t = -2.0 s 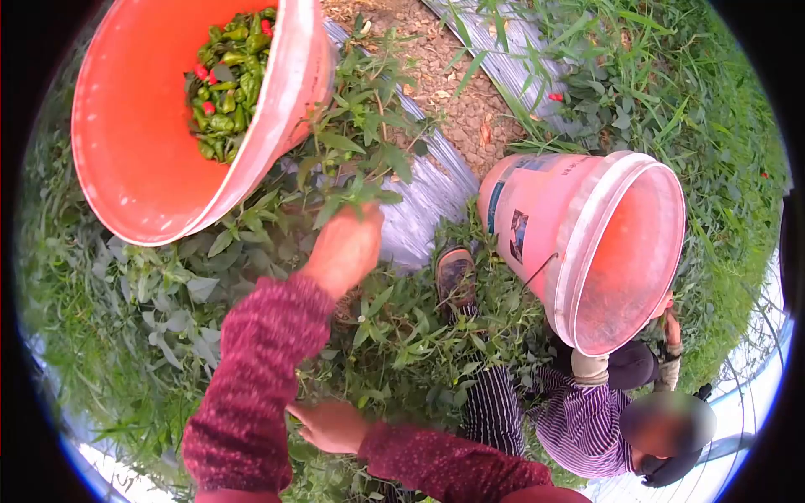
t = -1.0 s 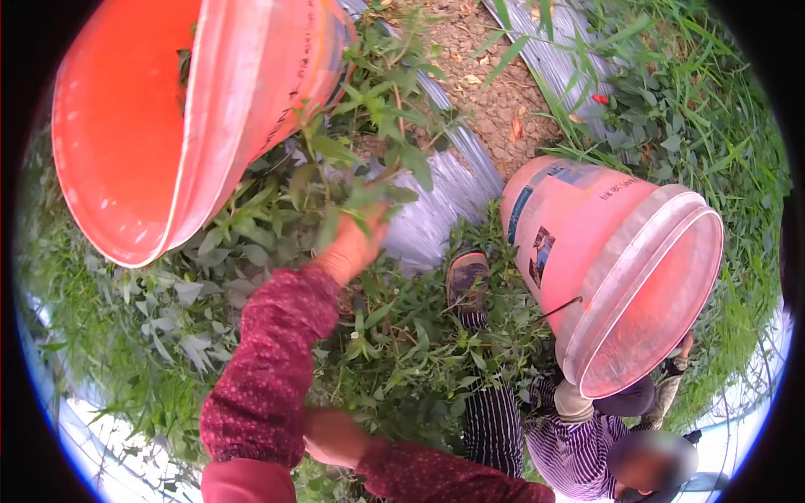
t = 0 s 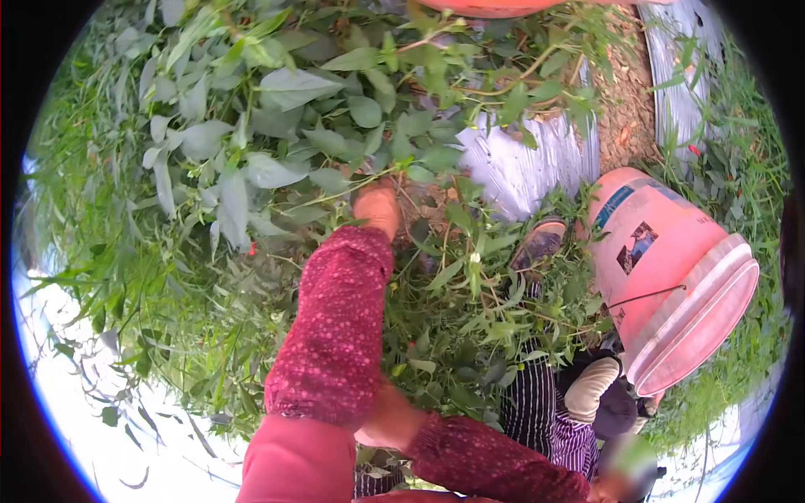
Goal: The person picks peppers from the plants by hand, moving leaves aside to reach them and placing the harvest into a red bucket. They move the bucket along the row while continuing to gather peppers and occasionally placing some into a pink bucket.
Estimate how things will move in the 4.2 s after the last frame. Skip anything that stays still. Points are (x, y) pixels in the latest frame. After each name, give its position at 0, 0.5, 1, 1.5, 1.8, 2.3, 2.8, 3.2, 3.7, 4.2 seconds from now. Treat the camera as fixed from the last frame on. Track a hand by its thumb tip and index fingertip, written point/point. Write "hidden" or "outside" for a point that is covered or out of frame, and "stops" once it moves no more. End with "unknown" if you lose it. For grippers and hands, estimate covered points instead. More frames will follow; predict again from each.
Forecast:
red bucket of peppers: (503, 6) (503, 6) (503, 6) outside outside hidden hidden hidden hidden hidden
left hand: (396, 202)/(385, 184) (370, 296)/(368, 278) unknown
right hand: (332, 413)/(327, 406) (345, 439)/(329, 412) (448, 421)/(448, 371) unknown

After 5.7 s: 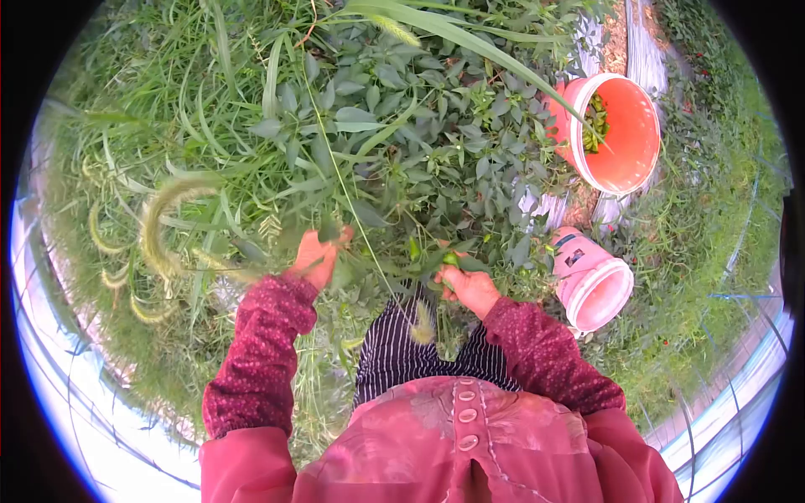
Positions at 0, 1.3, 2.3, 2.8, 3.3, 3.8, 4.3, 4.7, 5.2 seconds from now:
leafy pepper sprig: hidden (313, 259) (434, 278) (521, 312) (503, 305) (491, 283) hidden hidden hidden
handful of green peppers: (449, 264) (437, 326) (493, 333) hidden hidden hidden hidden hidden hidden
left hand: (348, 245)/(348, 230) (317, 272)/(314, 255) (429, 328)/(429, 325) (480, 334)/(488, 317) (460, 344)/(463, 340) (343, 318)/(334, 296) (297, 289)/(285, 275) (297, 269)/(294, 267) (301, 270)/(296, 253)
right hand: (442, 269)/(437, 261) (422, 307)/(405, 309) (481, 317)/(468, 300) (481, 343)/(467, 315) (479, 317)/(486, 308) (487, 321)/(489, 312) (435, 318)/(429, 315) (337, 287)/(327, 278) (308, 292)/(309, 279)

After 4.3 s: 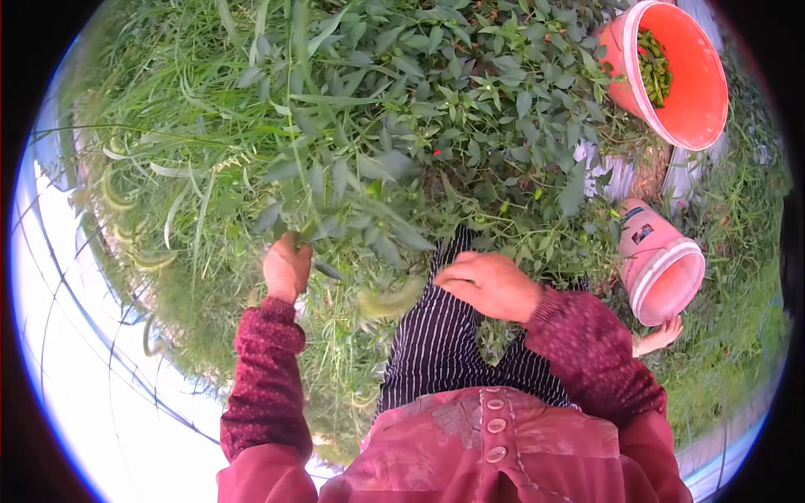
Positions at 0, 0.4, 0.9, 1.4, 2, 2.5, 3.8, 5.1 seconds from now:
handful of green peppers: hidden hidden hidden (338, 270) hidden hidden (704, 75) hidden
left hand: (300, 244)/(289, 228) (287, 217)/(288, 216) (289, 217)/(289, 199) (318, 267)/(334, 249) (331, 265)/(340, 255) (390, 260)/(400, 224) (687, 94)/(683, 74) (527, 297)/(526, 293)
right hand: (448, 284)/(444, 280) (337, 240)/(328, 230) (303, 245)/(309, 232) (331, 289)/(353, 283) (426, 209)/(419, 194) (399, 222)/(389, 199) (708, 97)/(694, 91) (501, 249)/(493, 230)

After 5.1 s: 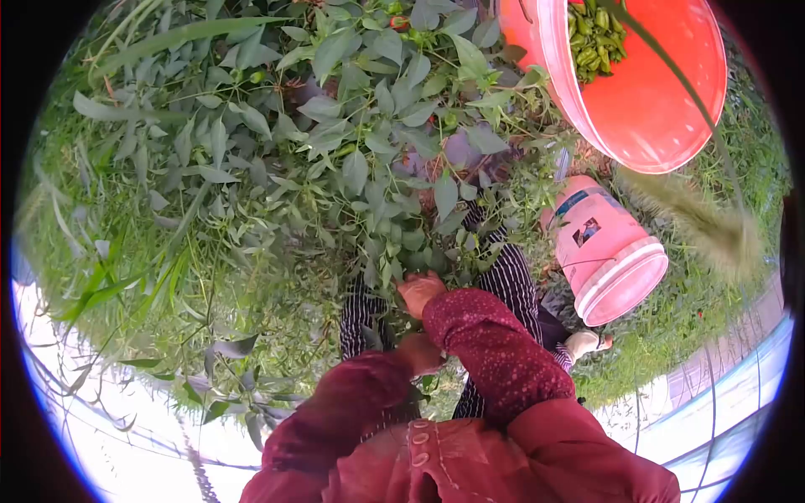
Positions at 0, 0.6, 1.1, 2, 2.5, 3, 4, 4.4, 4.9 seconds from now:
left hand: (441, 357)/(442, 348) (352, 250)/(353, 240) (302, 288)/(297, 277) (351, 173)/(347, 166) (365, 228)/(359, 221) (267, 298)/(269, 293) (254, 294)/(265, 279) (260, 297)/(269, 280) (280, 301)/(290, 284)
right hand: (408, 302)/(397, 278) (408, 301)/(394, 279) (392, 266)/(374, 239) (374, 323)/(363, 300) (372, 323)/(360, 304) (367, 304)/(360, 293) (358, 165)/(365, 159) (371, 162)/(367, 164) (274, 239)/(260, 226)

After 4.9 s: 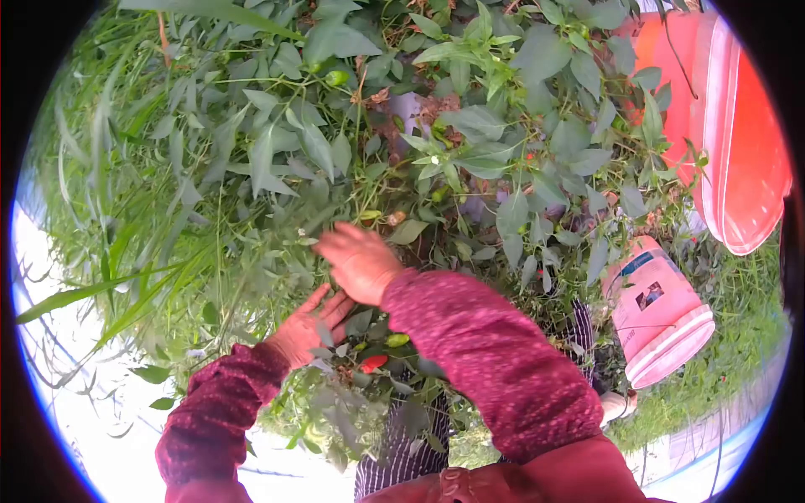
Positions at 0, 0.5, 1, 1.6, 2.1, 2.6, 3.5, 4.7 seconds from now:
handful of long green peppers: hidden hidden hidden hidden hidden (469, 323) (467, 279) hidden
left hand: (335, 340)/(351, 322) (324, 177)/(342, 163) (355, 173)/(356, 159) (362, 195)/(364, 182) (418, 238)/(403, 228) (340, 136)/(343, 135) (450, 251)/(448, 219) (327, 215)/(333, 210)
right hand: (342, 267)/(326, 248) (363, 292)/(354, 282) (374, 303)/(361, 290) (402, 338)/(377, 308) (434, 281)/(425, 258) (419, 315)/(399, 263) (470, 227)/(450, 201) (385, 331)/(361, 299)

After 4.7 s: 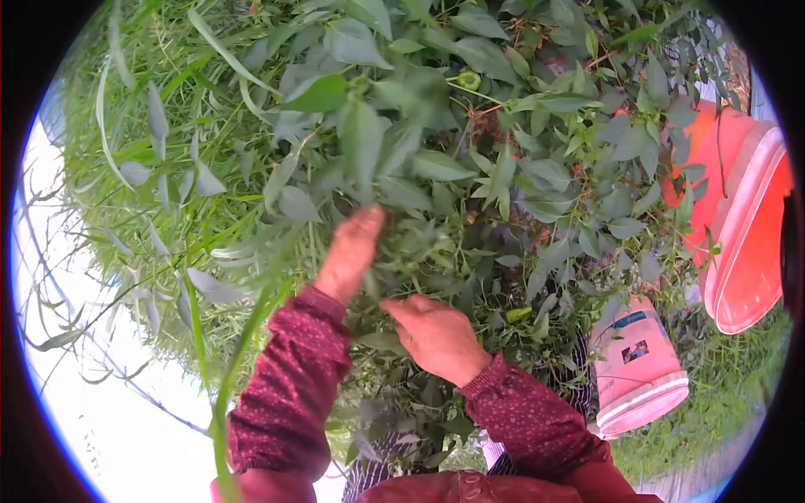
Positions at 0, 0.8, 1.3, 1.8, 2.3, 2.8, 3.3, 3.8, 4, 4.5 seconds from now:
handful of long green peppers: hidden hidden hidden (439, 323) (442, 345) (440, 347) (457, 355) (474, 339) (478, 335) (484, 320)
left hand: (375, 210)/(377, 206) (324, 179)/(315, 187) (300, 214)/(311, 211) (319, 301)/(321, 260) (447, 272)/(455, 251) (350, 124)/(352, 120) (338, 137)/(339, 125) (337, 216)/(332, 209) (474, 300)/(478, 273) (440, 75)/(452, 52)
right hand: (406, 334)/(390, 298) (403, 339)/(404, 318) (400, 324)/(399, 301) (408, 320)/(403, 302) (443, 301)/(419, 288) (435, 341)/(403, 320) (422, 316)/(416, 320) (462, 295)/(446, 293) (482, 285)/(455, 263) (488, 284)/(462, 264)

